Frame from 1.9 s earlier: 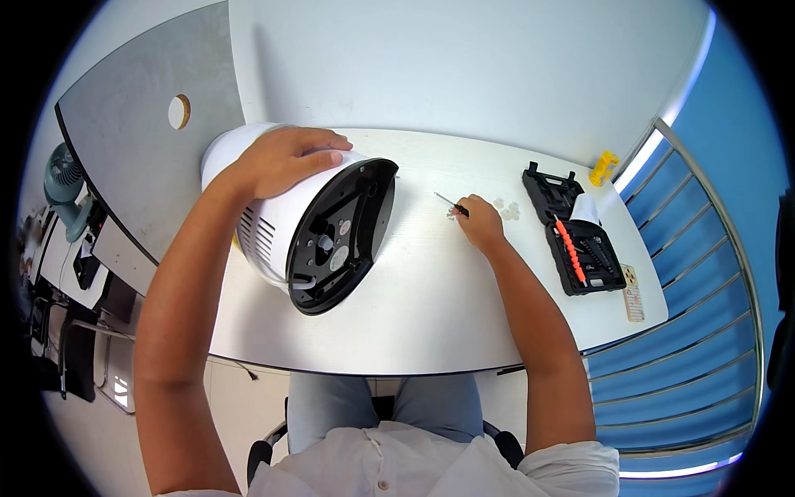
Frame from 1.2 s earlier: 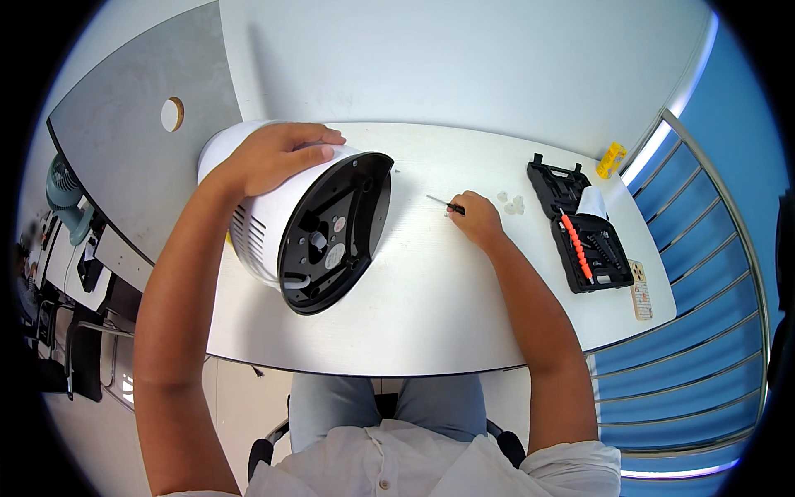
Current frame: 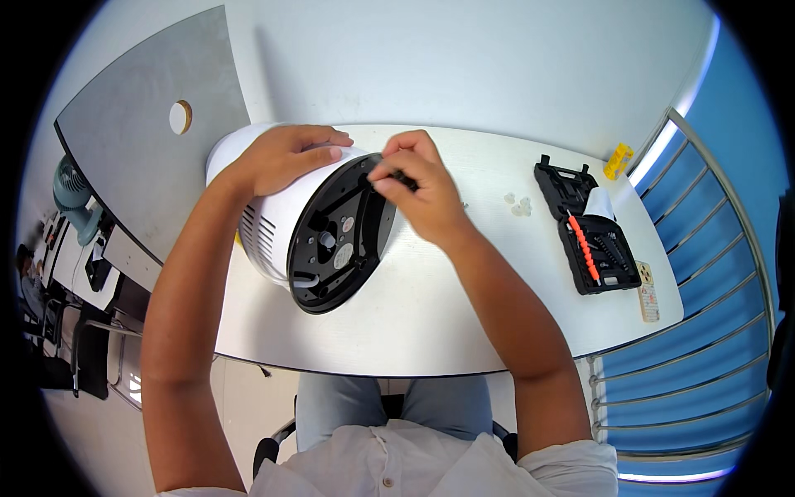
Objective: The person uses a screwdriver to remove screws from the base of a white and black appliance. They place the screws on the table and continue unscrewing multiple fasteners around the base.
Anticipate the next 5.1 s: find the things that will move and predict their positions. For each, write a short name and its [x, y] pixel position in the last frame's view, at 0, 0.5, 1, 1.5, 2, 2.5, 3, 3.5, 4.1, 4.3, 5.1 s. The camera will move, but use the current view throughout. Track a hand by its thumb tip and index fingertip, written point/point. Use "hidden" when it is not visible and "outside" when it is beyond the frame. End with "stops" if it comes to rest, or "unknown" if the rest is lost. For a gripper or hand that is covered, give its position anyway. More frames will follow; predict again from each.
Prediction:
white and black appliance: [306, 217] [308, 215] [307, 215] [305, 216] [306, 217] [308, 221] [315, 222] [314, 222] [316, 225] [315, 226] [324, 213]
black-handled screwdriver: [397, 175] [390, 177] [386, 178] [381, 183] [372, 168] [364, 172] [360, 167] [365, 166] [421, 126] [439, 110] [451, 123]
left hand: [335, 153]/[341, 145] [338, 153]/[347, 145] [345, 151]/[350, 143] [336, 155]/[346, 143] [333, 155]/[345, 143] [329, 154]/[341, 141] [330, 152]/[340, 141] [328, 151]/[339, 140] [327, 152]/[340, 142] [328, 152]/[340, 141] [348, 135]/[349, 135]
right hand: [377, 186]/[375, 179] [364, 178]/[363, 173] [366, 179]/[363, 174] [362, 165]/[371, 157] [360, 168]/[363, 156] [355, 171]/[357, 156] [351, 169]/[365, 144] [351, 174]/[367, 145] [399, 134]/[422, 115] [436, 133]/[434, 121] [467, 136]/[465, 132]

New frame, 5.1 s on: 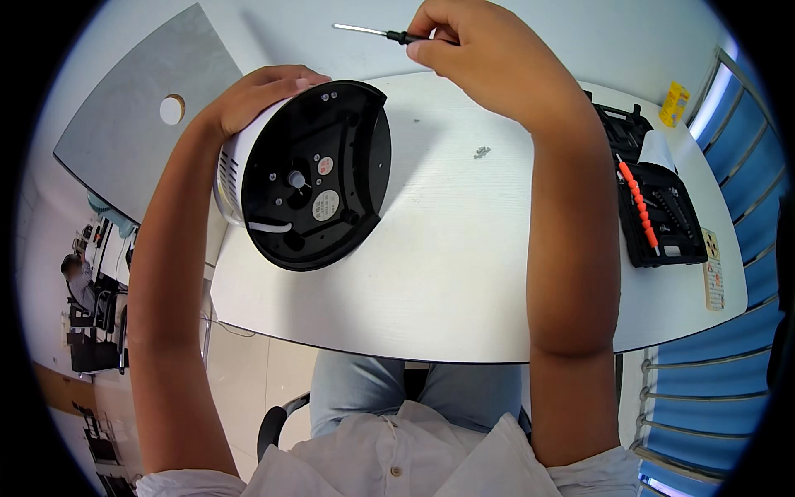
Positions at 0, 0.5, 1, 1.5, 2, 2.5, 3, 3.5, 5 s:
white and black appliance: [302, 171] [293, 182] stops
black-handled screwdriver: [401, 37] [359, 109] [347, 114] [346, 112] [346, 111] [346, 107] [341, 104] [337, 115] [343, 110]
small silver screw: [325, 97] [325, 97] [297, 117] stops
left hand: [310, 85]/[326, 86] [285, 100]/[307, 90] [279, 105]/[303, 92] [279, 104]/[302, 92] [281, 105]/[303, 92] [282, 105]/[304, 92] [279, 107]/[303, 94] [282, 105]/[305, 93] [286, 105]/[303, 97]
right hand: [421, 46]/[430, 47] [387, 117]/[402, 111] [384, 120]/[382, 124] [376, 119]/[390, 117] [386, 117]/[385, 124] [382, 107]/[381, 113] [372, 103]/[375, 93] [365, 108]/[365, 109] [360, 113]/[368, 105]

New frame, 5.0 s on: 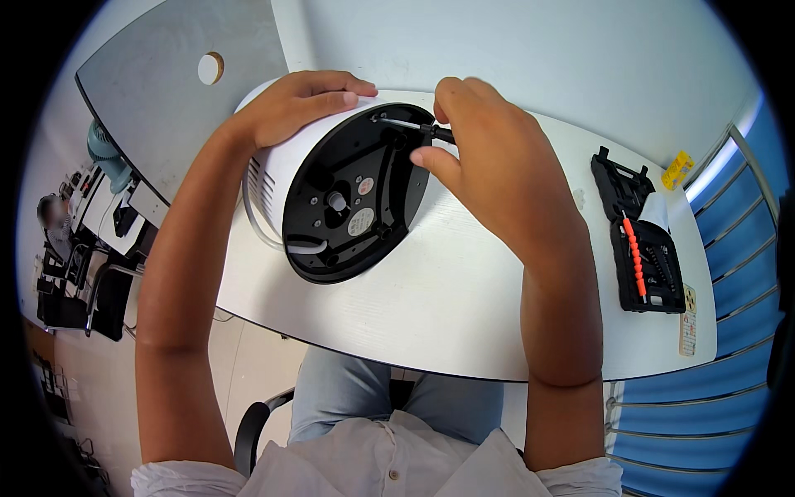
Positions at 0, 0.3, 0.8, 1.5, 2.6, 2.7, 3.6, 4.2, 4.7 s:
black-handled screwdriver: [431, 129] [427, 130] [437, 135] [435, 132] [431, 144] [437, 148] [435, 136] stops
small silver screw: [375, 119] [380, 123] [388, 124] [390, 122] [386, 125] stops
right hand: [445, 137]/[458, 133] [450, 138]/[458, 147] [461, 148]/[465, 143] [467, 139]/[469, 142] [426, 155]/[446, 167] [446, 168]/[456, 159] [435, 147]/[458, 146] [452, 155]/[453, 149] [430, 140]/[444, 153]

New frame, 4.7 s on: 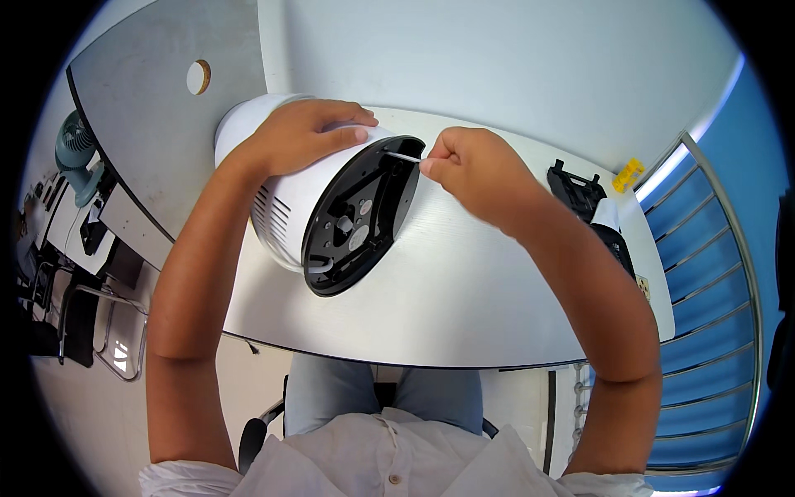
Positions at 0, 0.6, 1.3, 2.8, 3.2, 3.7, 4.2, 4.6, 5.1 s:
white and black appliance: [323, 195] [325, 192] [333, 196] [313, 197] [332, 184] [373, 156] [387, 125] [389, 122] [371, 134]
black-handled screwdriver: [425, 163] [498, 186] [486, 190] [421, 219] [438, 217] [448, 214] [450, 209] [434, 220] [421, 238]
small silver screw: [384, 153] [378, 144] [378, 144] [331, 157] [367, 106] [444, 104] [465, 100] [472, 117] [459, 125]
small silver screw: hidden hidden hidden [402, 222] [412, 215] [422, 210] [421, 204] [404, 220] [393, 244]
left hand: [361, 135]/[368, 124] [364, 128]/[370, 118] [364, 128]/[368, 119] [328, 305]/[310, 266] [309, 270]/[267, 217] [351, 224]/[348, 201] [361, 198]/[378, 189] [341, 192]/[378, 173] [369, 203]/[395, 194]
right hand: [425, 166]/[436, 177] [493, 195]/[495, 191] [481, 199]/[486, 198] [401, 225]/[407, 221] [410, 215]/[415, 216] [428, 203]/[419, 209] [427, 200]/[420, 205] [407, 223]/[407, 224] [396, 246]/[400, 239]

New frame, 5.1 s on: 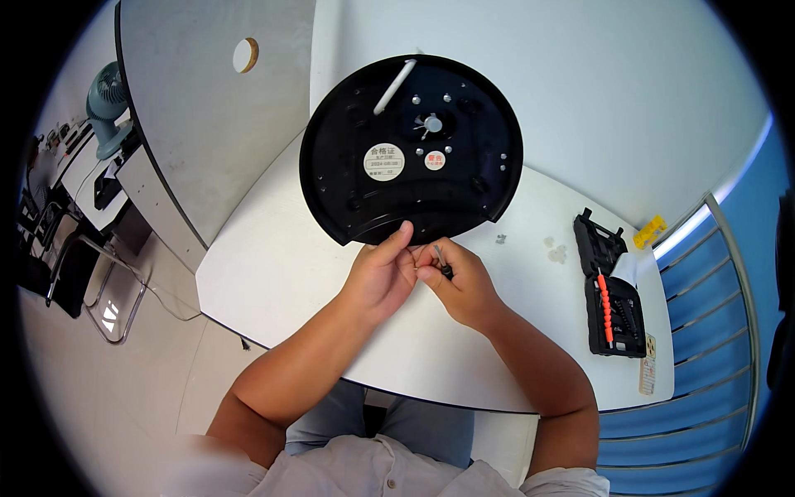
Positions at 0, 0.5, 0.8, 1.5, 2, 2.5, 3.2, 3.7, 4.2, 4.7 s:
white and black appliance: [411, 150] [368, 149] [389, 144] [416, 152] [420, 155] [422, 155] [423, 157] [405, 157] stops
black-handled screwdriver: [445, 267] [467, 211] [430, 222] [453, 217] [448, 219] [442, 228] [541, 271] [464, 248] [459, 241] [460, 239]
small silver screw: [503, 157] [454, 108] [479, 118] hidden hidden hidden [505, 156] [497, 141] stops
small silver screw: [416, 268] hidden hidden hidden hidden hidden [414, 207] stops
left hand: [398, 221]/[425, 217] [390, 211]/[414, 191] [410, 221]/[419, 198] [434, 233]/[441, 212] [435, 233]/[443, 217] [435, 238]/[440, 215] [427, 231]/[444, 210] [419, 226]/[436, 209] stops
right hand: [417, 271]/[423, 264] [447, 192]/[454, 191] [413, 200]/[422, 195] [438, 205]/[445, 205] [435, 210]/[446, 204] [440, 210]/[447, 215] [534, 292]/[525, 262] [481, 270]/[484, 264] [476, 267]/[475, 262] [477, 264]/[476, 260]

